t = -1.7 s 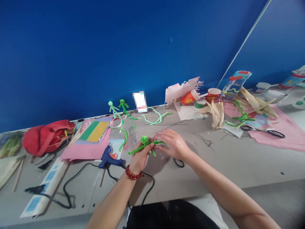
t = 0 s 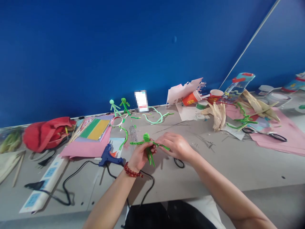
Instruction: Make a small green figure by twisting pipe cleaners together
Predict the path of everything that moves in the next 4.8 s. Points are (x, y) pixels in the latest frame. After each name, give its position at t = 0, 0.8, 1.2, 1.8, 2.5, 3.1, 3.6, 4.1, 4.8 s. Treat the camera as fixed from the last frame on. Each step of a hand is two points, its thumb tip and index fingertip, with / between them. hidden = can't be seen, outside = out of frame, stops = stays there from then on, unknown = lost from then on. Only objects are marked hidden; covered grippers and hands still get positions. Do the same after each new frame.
right hand: (160, 147)/(155, 144) (160, 145)/(159, 144) (159, 142)/(161, 144) (162, 142)/(158, 143) (160, 144)/(156, 143) (159, 143)/(161, 146) (159, 143)/(159, 143) (159, 143)/(156, 143) (159, 143)/(156, 144)

